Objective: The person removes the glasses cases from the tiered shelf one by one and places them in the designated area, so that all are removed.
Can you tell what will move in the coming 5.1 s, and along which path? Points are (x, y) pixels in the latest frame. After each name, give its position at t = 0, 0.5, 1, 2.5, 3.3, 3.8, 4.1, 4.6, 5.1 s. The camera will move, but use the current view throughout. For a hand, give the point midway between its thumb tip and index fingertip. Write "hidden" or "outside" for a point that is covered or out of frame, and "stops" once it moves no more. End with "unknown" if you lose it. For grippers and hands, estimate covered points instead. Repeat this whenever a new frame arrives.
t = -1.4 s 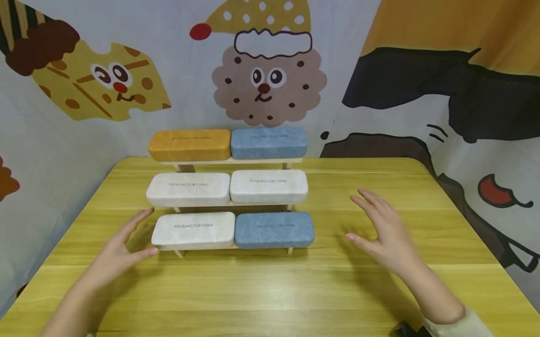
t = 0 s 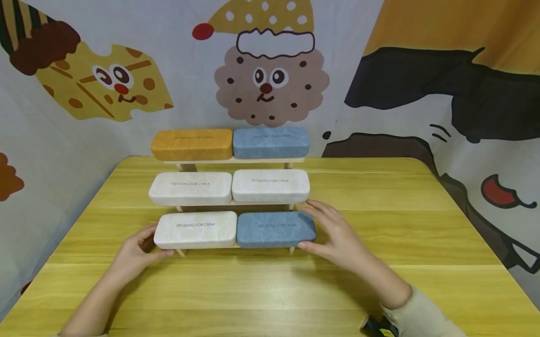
blue glasses case: (276, 228) (276, 228) (276, 229) (318, 225) (348, 215) (361, 206) (363, 199) (357, 188) (344, 183)
right hand: (302, 226) (298, 230) (295, 231) (339, 227) (371, 216) (383, 207) (385, 199) (376, 188) (360, 182)

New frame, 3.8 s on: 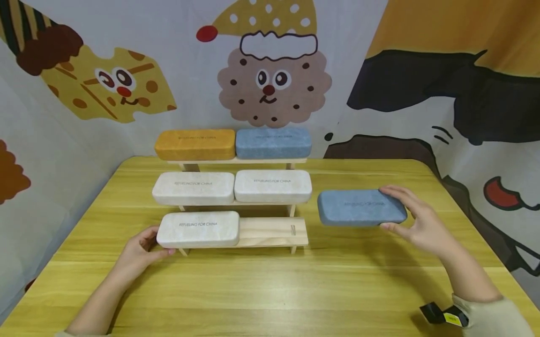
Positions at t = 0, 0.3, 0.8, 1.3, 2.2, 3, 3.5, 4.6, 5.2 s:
blue glasses case: (362, 207) (364, 200) (358, 189) (346, 185) (336, 190) stops
right hand: (384, 208) (386, 201) (377, 190) (362, 184) (349, 187) (348, 190) (349, 189) (357, 181) (343, 188)

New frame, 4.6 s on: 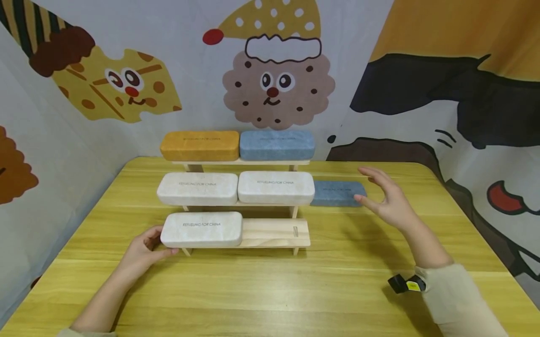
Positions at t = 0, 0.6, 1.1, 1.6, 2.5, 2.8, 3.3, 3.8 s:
right hand: (360, 183) (346, 190) (319, 206) (282, 223) (235, 237) (230, 235) (222, 232) (219, 232)

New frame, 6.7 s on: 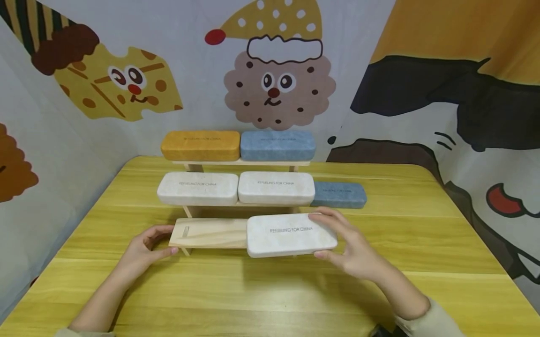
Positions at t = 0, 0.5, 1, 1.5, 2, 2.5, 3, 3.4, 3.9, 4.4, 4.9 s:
white glasses case: (292, 234) (316, 232) (341, 227) (353, 221) (351, 218) (346, 219) (343, 218) (343, 219) (348, 218) stops
right hand: (314, 236) (338, 234) (362, 228) (372, 223) (370, 220) (362, 219) (359, 218) (358, 220) (359, 219) (353, 200) (328, 193)

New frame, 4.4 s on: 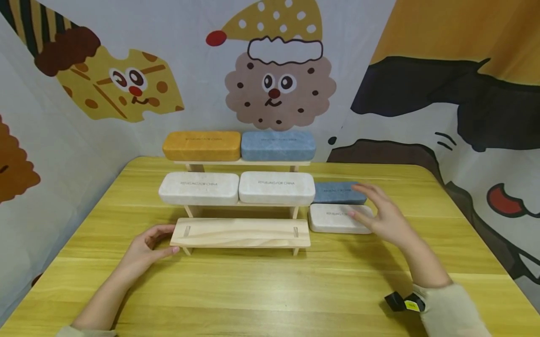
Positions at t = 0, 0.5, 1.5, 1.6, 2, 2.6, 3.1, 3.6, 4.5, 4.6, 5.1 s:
white glasses case: (277, 188) (277, 188) (277, 188) (277, 188) (277, 188) (277, 188) (276, 188) (278, 188) (291, 193) (294, 195) (310, 205)
right hand: (353, 200) (328, 193) (286, 187) (284, 186) (281, 184) (280, 186) (281, 187) (283, 188) (300, 196) (302, 198) (319, 207)

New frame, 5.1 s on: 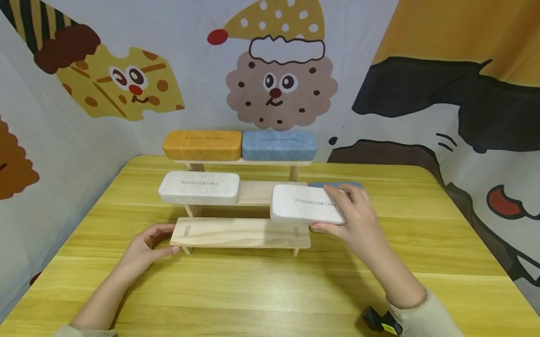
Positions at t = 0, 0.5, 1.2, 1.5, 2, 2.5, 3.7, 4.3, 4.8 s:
white glasses case: (310, 205) (329, 215) (351, 229) (354, 234) (353, 241) (351, 246) (348, 250) stops
right hand: (320, 208) (341, 218) (361, 233) (363, 238) (362, 245) (360, 249) (356, 252) (356, 252) (355, 247)

